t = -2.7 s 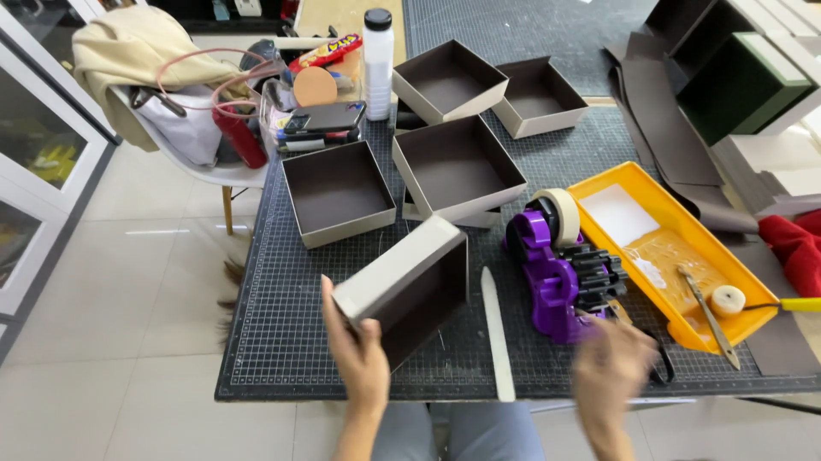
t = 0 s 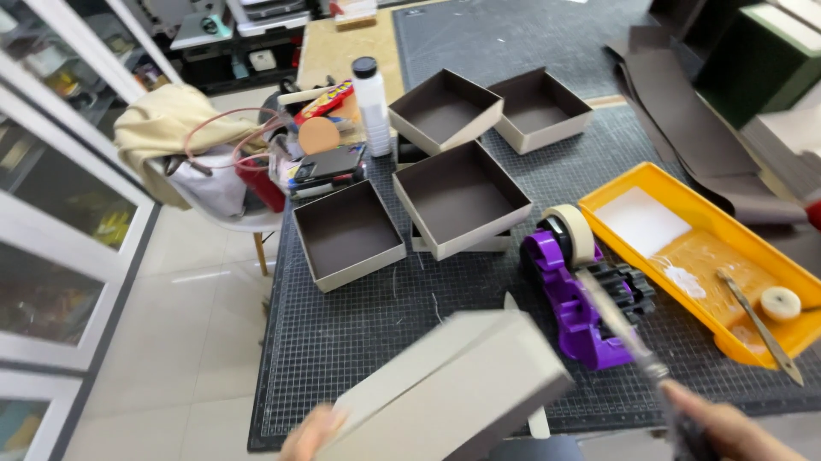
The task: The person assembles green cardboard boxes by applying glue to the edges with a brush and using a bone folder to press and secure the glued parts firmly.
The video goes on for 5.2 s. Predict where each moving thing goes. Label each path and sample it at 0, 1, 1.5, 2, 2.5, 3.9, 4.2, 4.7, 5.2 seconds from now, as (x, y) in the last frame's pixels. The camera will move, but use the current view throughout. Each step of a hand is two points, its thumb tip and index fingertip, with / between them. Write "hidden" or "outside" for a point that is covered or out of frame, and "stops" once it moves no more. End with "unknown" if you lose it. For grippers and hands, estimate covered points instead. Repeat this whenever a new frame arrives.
grey cardboard box with dark lining: (443, 391) outside outside outside (373, 328) (411, 320) (415, 319) (417, 319) (410, 322)
black-handled scissors: (654, 371) (567, 408) (564, 418) (544, 318) (465, 336) stops
white bone folder: (529, 371) (529, 371) (529, 371) (529, 371) (519, 353) (505, 345) (506, 365) (484, 405) (495, 322)
left hand: (343, 408)/(350, 394) outside/(475, 425) outside/(474, 429) outside/(431, 396) (386, 375)/(325, 362) (421, 381)/(385, 360) (424, 380)/(387, 357) (430, 385)/(387, 352) (421, 376)/(382, 359)
right hand: (679, 377)/(688, 402) (653, 438)/(587, 394) (650, 447)/(591, 407) (578, 382)/(543, 315) (511, 344)/(508, 325) (465, 357)/(446, 334) (454, 379)/(424, 362) (437, 392)/(414, 368) (478, 331)/(430, 336)

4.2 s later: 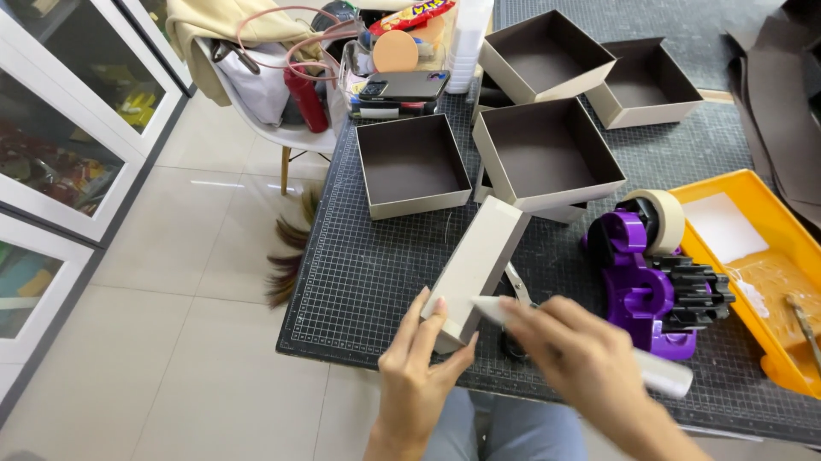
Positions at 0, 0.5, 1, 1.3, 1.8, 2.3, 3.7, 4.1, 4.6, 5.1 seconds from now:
grey cardboard box with dark lining: (477, 273) (478, 272) (475, 271) (476, 273) (471, 271) (468, 270) (452, 272) (448, 268) (438, 283) (443, 313)
black-handled scissors: (520, 295) (520, 295) (520, 295) (520, 295) (520, 295) (520, 295) (520, 295) (520, 295) (511, 315) (554, 289)
white bone folder: (584, 344) (545, 384) (579, 303) (568, 297) (555, 279) (580, 320) (563, 235) (526, 277) (528, 343) (578, 335)
left hand: (471, 337)/(440, 305) (475, 344)/(440, 299) (471, 332)/(435, 305) (472, 337)/(437, 305) (471, 336)/(439, 313) (471, 334)/(435, 303) (458, 336)/(429, 309) (454, 332)/(426, 305) (371, 274)/(373, 265) (361, 281)/(366, 277)
right hand: (510, 345)/(487, 320) (489, 352)/(471, 323) (545, 302)/(497, 295) (516, 325)/(487, 328) (491, 324)/(469, 322) (506, 315)/(490, 301) (543, 213)/(523, 210) (528, 234)/(511, 222) (505, 342)/(507, 320) (561, 321)/(579, 314)

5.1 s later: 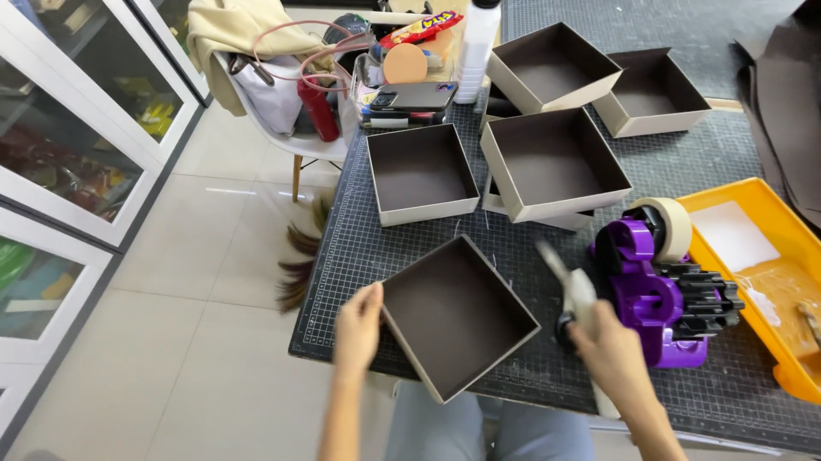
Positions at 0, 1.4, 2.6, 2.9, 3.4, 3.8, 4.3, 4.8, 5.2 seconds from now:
grey cardboard box with dark lining: (457, 318) (495, 343) (518, 166) (534, 138) (523, 139) (530, 141) (537, 93) (451, 118) (481, 94)
grey cardboard box with dark lining: (422, 173) (422, 173) (422, 173) (422, 173) (422, 173) (407, 163) (428, 179) (446, 211) (459, 195)
grey cardboard box with dark lining: (555, 163) (555, 163) (555, 163) (555, 163) (555, 163) (534, 182) (526, 153) (451, 175) (464, 155)
grey cardboard box with dark lining: (545, 219) (545, 219) (545, 219) (545, 219) (545, 219) (531, 203) (522, 179) (457, 209) (478, 193)
black-handled scissors: (568, 295) hidden (593, 279) stops
white bone folder: (594, 341) (576, 282) (542, 294) stops
left hand: (378, 286)/(382, 281) (434, 340)/(417, 291) (477, 154)/(444, 121) (501, 131)/(456, 121) (458, 206)/(444, 209) (378, 200)/(345, 213) (401, 216)/(367, 200) (424, 233)/(381, 221) (414, 229)/(369, 224)
right hand: (576, 327)/(594, 320) (563, 281)/(550, 246) (562, 326)/(555, 307) (612, 345)/(603, 324) (589, 143)/(588, 151) (571, 145)/(560, 144) (565, 142)/(551, 149) (504, 169)/(486, 175) (503, 168)/(500, 184)

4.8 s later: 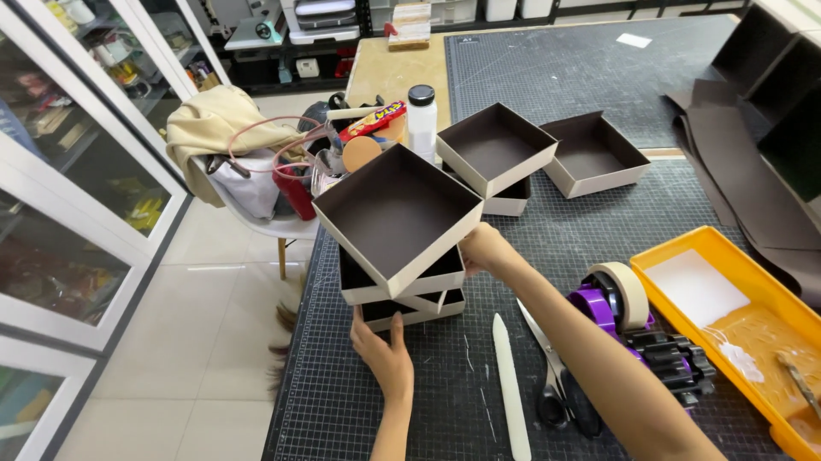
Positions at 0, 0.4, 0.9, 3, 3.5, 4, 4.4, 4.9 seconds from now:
grey cardboard box with dark lining: (398, 215) (425, 196) stops
grey cardboard box with dark lining: (408, 297) (429, 278) stops
grey cardboard box with dark lining: (402, 270) (423, 248) stops
grey cardboard box with dark lining: (413, 300) (438, 279) stops
grey cardboard box with dark lining: (496, 147) (496, 147) (501, 141) (509, 165) stops
grey cardboard box with dark lining: (500, 195) (500, 195) (500, 195) hidden (452, 369) (483, 368) stops
wooden glue brush: (803, 388) (803, 388) (803, 388) (796, 327) outside outside outside (636, 392)
left hand: (396, 315)/(355, 306) (385, 313)/(343, 310) (351, 381)/(314, 371) unknown
right hand: (464, 245)/(449, 250) (460, 246)/(464, 257) (525, 177)/(513, 163) (766, 312)/(771, 330) outside/(798, 297) outside/(540, 458) (528, 448)/(529, 449) (570, 357)/(567, 365)

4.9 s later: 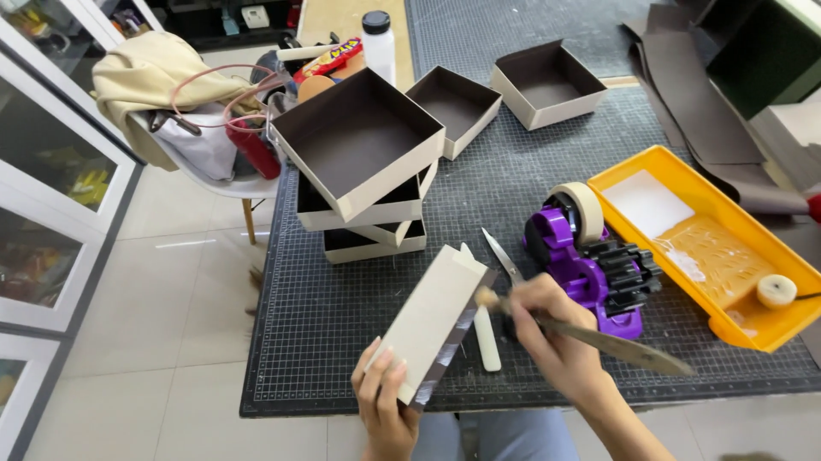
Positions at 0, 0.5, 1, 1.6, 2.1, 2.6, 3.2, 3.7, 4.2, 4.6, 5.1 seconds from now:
wooden glue brush: (584, 334) (595, 295) (501, 434) (528, 445) (572, 349) (492, 429) (545, 417) (536, 417) (588, 272) (589, 251) (597, 280)
left hand: (418, 406)/(399, 367) (416, 403)/(401, 363) (422, 402)/(401, 362) (417, 405)/(406, 362) (423, 402)/(408, 360) (424, 393)/(402, 362) (424, 400)/(404, 361) (410, 391)/(403, 362) (421, 379)/(402, 360) (424, 369)/(399, 357) (422, 370)/(400, 353)
right hand: (518, 307)/(516, 315) (529, 271)/(528, 281) (459, 411)/(450, 404) (467, 410)/(471, 422) (511, 317)/(511, 323) (473, 412)/(464, 426) (484, 373)/(478, 376) (489, 379)/(486, 388) (532, 264)/(531, 276) (537, 250)/(531, 265) (544, 263)/(533, 265)

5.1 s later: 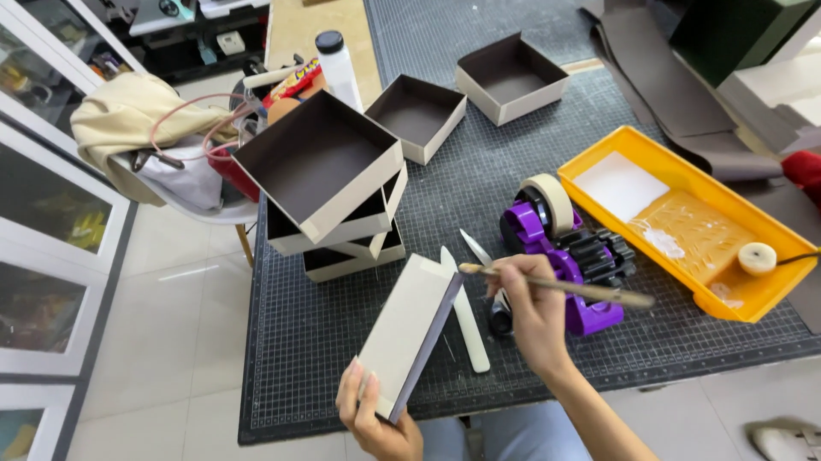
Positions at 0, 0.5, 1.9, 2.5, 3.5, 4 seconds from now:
grey cardboard box with dark lining: (409, 337) (411, 336) (401, 390) (454, 393) (439, 383) (423, 390)
white bone folder: (466, 314) (466, 314) (454, 311) (456, 363) (546, 301) (508, 342)
wooden glue brush: (558, 284) (534, 316) (733, 287) stops
left hand: (397, 394)/(372, 379) (395, 402)/(375, 383) (315, 355)/(328, 356) (370, 344)/(381, 368) (361, 332)/(341, 318) (427, 333)/(431, 317)
right hand: (508, 269)/(498, 272) (478, 321)/(476, 345) (444, 320)/(462, 277) (469, 400)/(453, 336) (554, 325)/(533, 271) (464, 337)/(439, 314)

